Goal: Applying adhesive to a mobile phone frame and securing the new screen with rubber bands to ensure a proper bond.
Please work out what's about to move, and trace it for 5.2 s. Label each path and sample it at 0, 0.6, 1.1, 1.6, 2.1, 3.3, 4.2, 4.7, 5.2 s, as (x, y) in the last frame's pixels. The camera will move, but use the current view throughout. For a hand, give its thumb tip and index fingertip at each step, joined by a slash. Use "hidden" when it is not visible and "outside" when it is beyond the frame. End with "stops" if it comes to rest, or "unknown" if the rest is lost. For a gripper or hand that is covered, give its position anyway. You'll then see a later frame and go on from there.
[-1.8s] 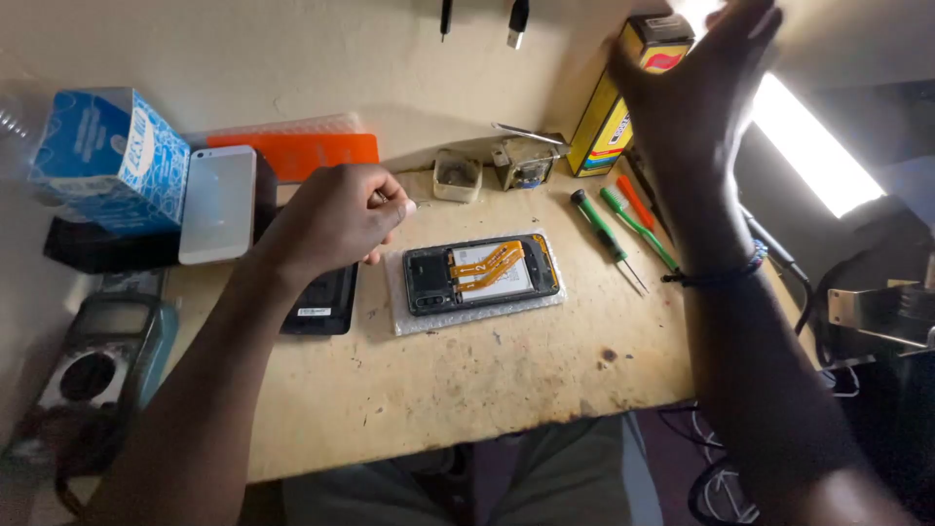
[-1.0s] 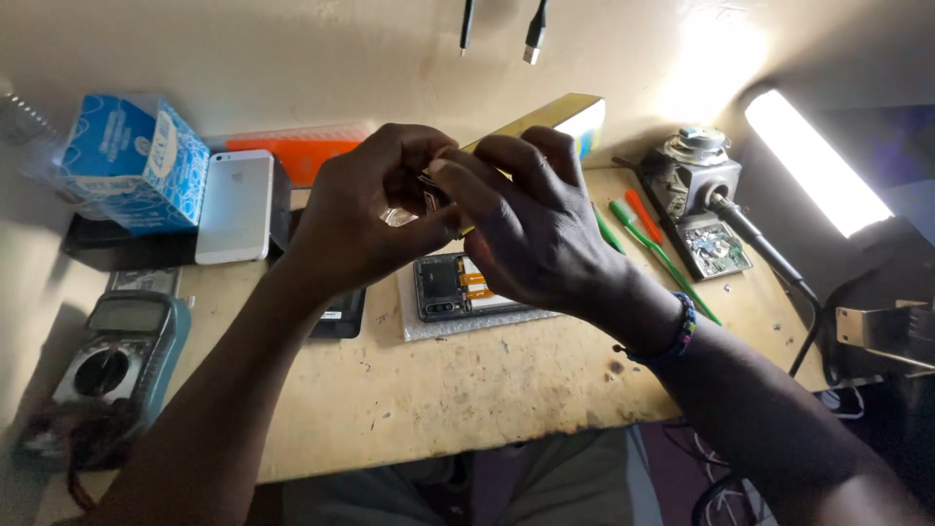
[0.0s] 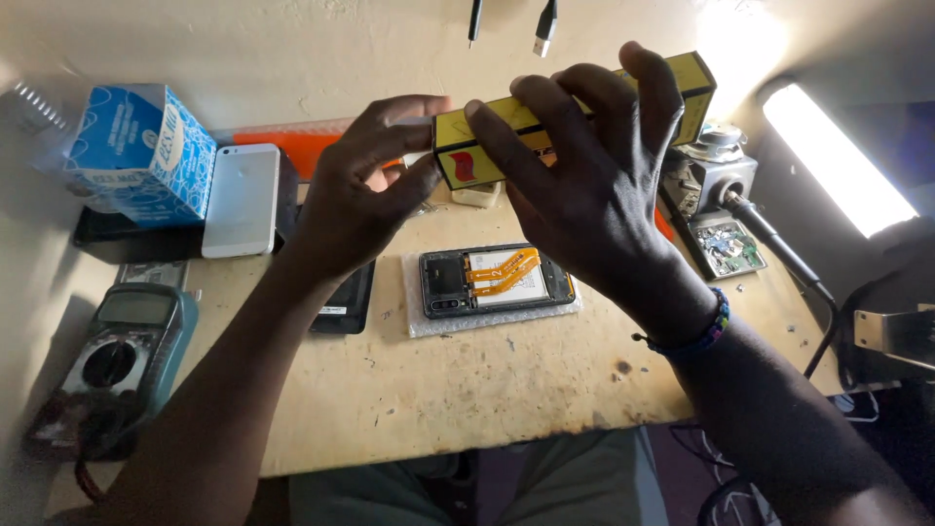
yellow glue box: (570, 124) (640, 70) (662, 81) (656, 102) (651, 112) stops
yellow and silver glue tube: hidden (478, 118) (409, 56) (428, 87) (410, 109) (531, 106) (557, 120) (553, 121) (580, 104)
small black glue cap: hidden (415, 130) (298, 52) (328, 72) (316, 76) (419, 151) hidden hidden hidden
left hand: (432, 161)/(449, 130) (407, 149)/(411, 144) (290, 67)/(284, 61) (312, 73)/(312, 75) (296, 79)/(310, 70) (413, 160)/(421, 155) (453, 190)/(452, 179) (450, 190)/(456, 185) (385, 161)/(406, 184)
right hand: (502, 111)/(483, 109) (597, 108)/(551, 68) (666, 74)/outside (634, 96)/(725, 42) (635, 48)/outside (561, 100)/(567, 112) (529, 130)/(520, 107) (522, 129)/(515, 115) (551, 117)/(543, 103)

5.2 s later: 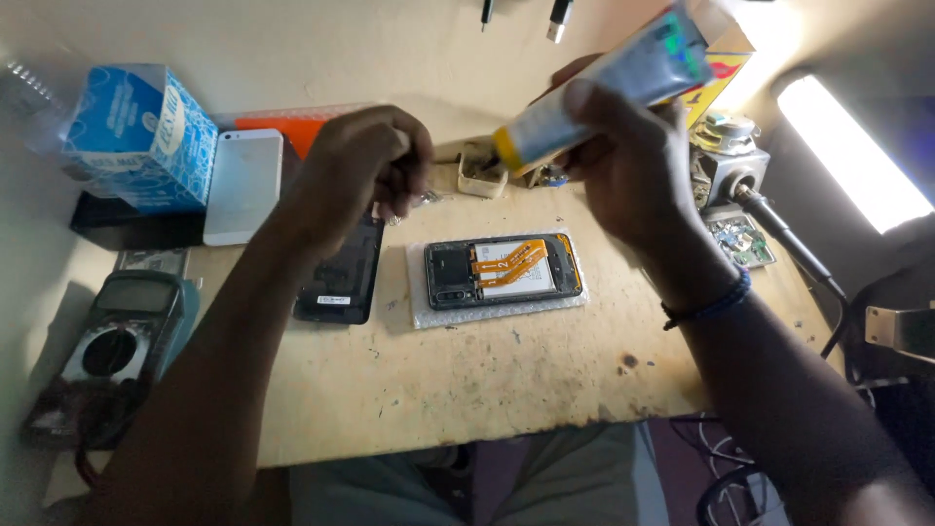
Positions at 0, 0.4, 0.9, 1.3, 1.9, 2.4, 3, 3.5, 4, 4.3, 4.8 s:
yellow and silver glue tube: (602, 91) (507, 161) (502, 165) (496, 167) (503, 165) (514, 158) (514, 160) (536, 150) (537, 150) (545, 147) (555, 143)
left hand: (398, 146)/(419, 170) (417, 208)/(415, 218) (418, 254)/(427, 233) (424, 270)/(430, 240) (425, 275)/(428, 240) (431, 273)/(436, 236) (428, 279)/(434, 242) (429, 282)/(432, 243) (426, 284)/(432, 247) (421, 286)/(427, 248) (420, 289)/(426, 250)
right hand: (572, 104)/(563, 89) (469, 188)/(472, 166) (463, 185)/(465, 167) (463, 187)/(465, 177) (471, 183)/(470, 168) (480, 183)/(485, 169) (480, 181)/(484, 170) (512, 174)/(513, 161) (513, 168)/(519, 158) (521, 165)/(534, 151) (530, 158)/(549, 145)

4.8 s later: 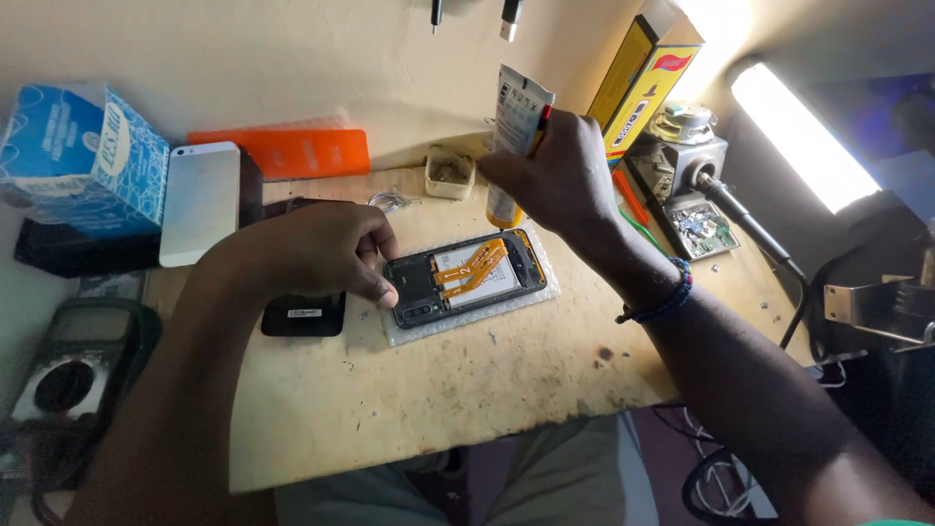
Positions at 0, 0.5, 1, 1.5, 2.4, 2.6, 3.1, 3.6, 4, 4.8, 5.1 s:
yellow and silver glue tube: (516, 143) (517, 147) (515, 158) (515, 161) (521, 139) (524, 137) (524, 142) (521, 157) (536, 136) (520, 135) (505, 153)
open phone with orange flex cables: (466, 278) (466, 280) (465, 278) (465, 278) (464, 274) (464, 275) (467, 277) (459, 281) (451, 286) (436, 311) (436, 311)
bubble wrap sheet: (470, 301) (470, 301) (470, 301) (470, 301) (470, 301) (470, 301) (470, 301) (468, 306) (462, 301) (454, 319) (454, 321)
left hand: (389, 300)/(394, 259) (391, 295)/(393, 256) (388, 300)/(394, 262) (389, 296)/(392, 261) (389, 311)/(390, 270) (391, 310)/(391, 270) (389, 311)/(392, 271) (384, 299)/(388, 267) (421, 256)/(407, 252) (468, 252)/(407, 251) (415, 206)/(421, 209)
right hand: (492, 161)/(510, 145) (485, 170)/(511, 145) (484, 176)/(506, 151) (481, 180)/(503, 153) (498, 157)/(531, 168) (501, 157)/(526, 166) (503, 163)/(527, 172) (483, 184)/(500, 155) (513, 163)/(518, 159) (488, 163)/(498, 158) (478, 181)/(485, 156)

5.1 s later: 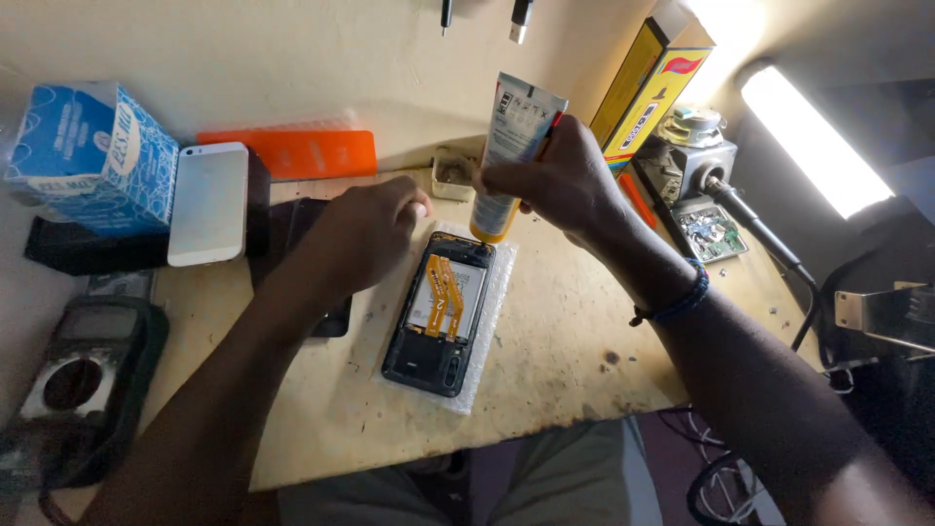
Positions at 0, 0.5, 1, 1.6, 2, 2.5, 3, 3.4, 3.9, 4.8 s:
yellow and silver glue tube: (511, 155) (497, 159) (494, 162) (507, 159) (511, 157) (508, 165) (508, 158) (503, 163) (500, 160) (511, 152)
left hand: (421, 207)/(426, 209) (423, 224)/(431, 232) (423, 233)/(431, 236) (423, 235)/(431, 236) (422, 231)/(432, 233) (421, 228)/(429, 235) (409, 232)/(413, 231) (399, 235)/(404, 232) (406, 251)/(407, 233) (422, 299)/(416, 222)
right hand: (484, 183)/(491, 157) (468, 188)/(473, 157) (462, 192)/(465, 159) (485, 187)/(485, 154) (489, 181)/(491, 153) (483, 190)/(483, 155) (483, 184)/(486, 159) (476, 194)/(480, 164) (470, 189)/(475, 156) (479, 176)/(488, 153)

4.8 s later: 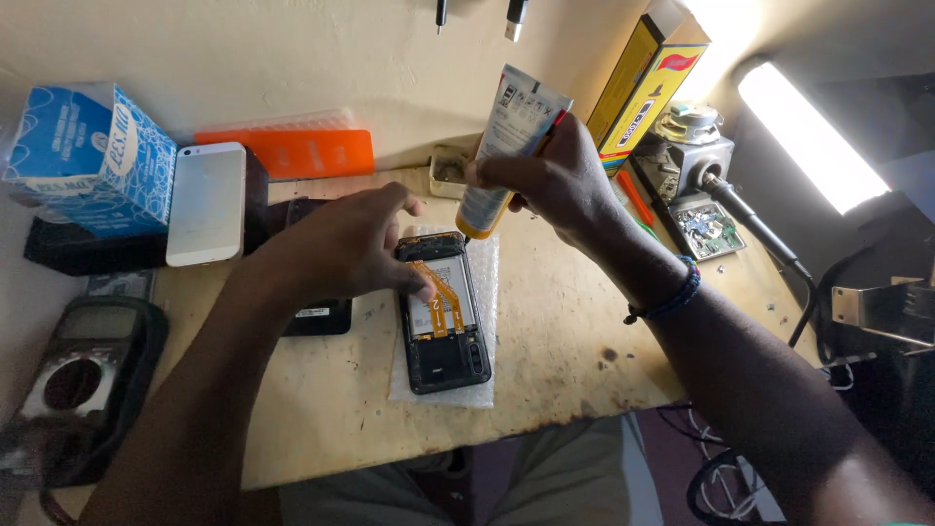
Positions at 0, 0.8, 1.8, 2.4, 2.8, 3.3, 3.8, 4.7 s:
yellow and silver glue tube: (507, 149) (506, 144) (493, 164) (486, 160) (486, 161) (488, 164) stops
open phone with orange flex cables: (443, 311) (439, 297) stops
left hand: (419, 296)/(413, 220) (448, 290)/(389, 235) (445, 276)/(371, 227) (442, 272)/(369, 230) (444, 270)/(371, 231) (444, 269)/(368, 233) (437, 267)/(370, 232) (427, 259)/(360, 251)
right hand: (475, 174)/(484, 150) (474, 164)/(479, 151) (466, 185)/(471, 163) (455, 180)/(466, 164) (455, 184)/(468, 170) (454, 189)/(465, 169) (459, 191)/(466, 171) (461, 196)/(471, 177)

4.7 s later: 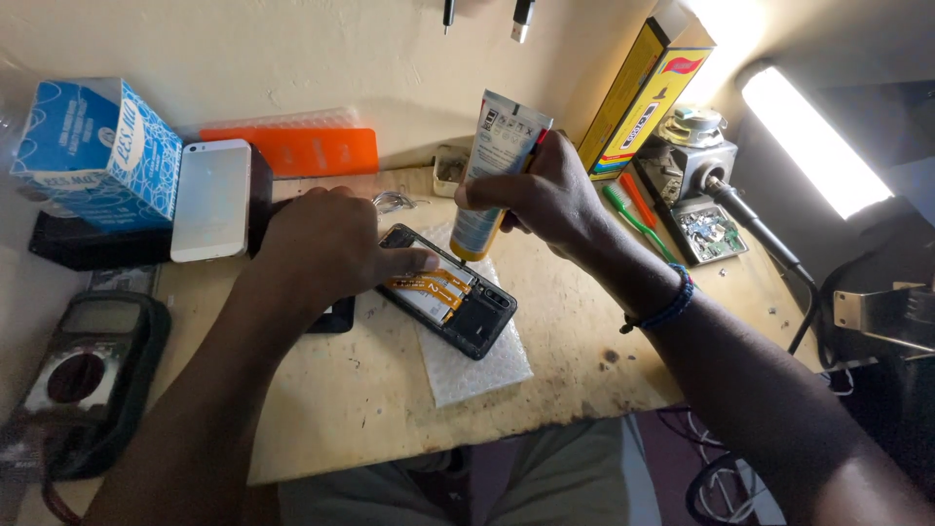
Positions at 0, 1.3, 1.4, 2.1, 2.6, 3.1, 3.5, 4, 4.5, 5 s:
yellow and silver glue tube: (494, 171) (499, 175) (497, 173) (501, 173) (506, 177) (504, 166) (506, 172) (507, 180) (512, 166) (511, 167)
open phone with orange flex cables: (443, 289) (437, 287) (437, 286) (434, 285) (430, 284) (429, 280) (432, 283) (433, 282) (423, 286) (421, 289)
bubble wrap sheet: (466, 326) (469, 326) (469, 326) (469, 326) (469, 326) (469, 326) (469, 326) (469, 326) (477, 319) (477, 310)
black phone back cover: (333, 314) (325, 315) (323, 315) (319, 316) (315, 320) (311, 228) stops
left hand: (431, 259)/(364, 249) (420, 254)/(353, 252) (420, 255)/(351, 253) (419, 259)/(353, 250) (416, 253)/(347, 257) (437, 318)/(424, 268) (436, 313)/(426, 262) (427, 311)/(424, 252) (443, 320)/(414, 254) (445, 322)/(400, 260)
right hand: (466, 196)/(475, 177) (477, 203)/(476, 179) (475, 199)/(477, 175) (479, 202)/(479, 177) (485, 198)/(482, 170) (480, 193)/(484, 164) (481, 198)/(485, 169) (485, 206)/(485, 179) (486, 187)/(490, 160) (488, 195)/(488, 164)

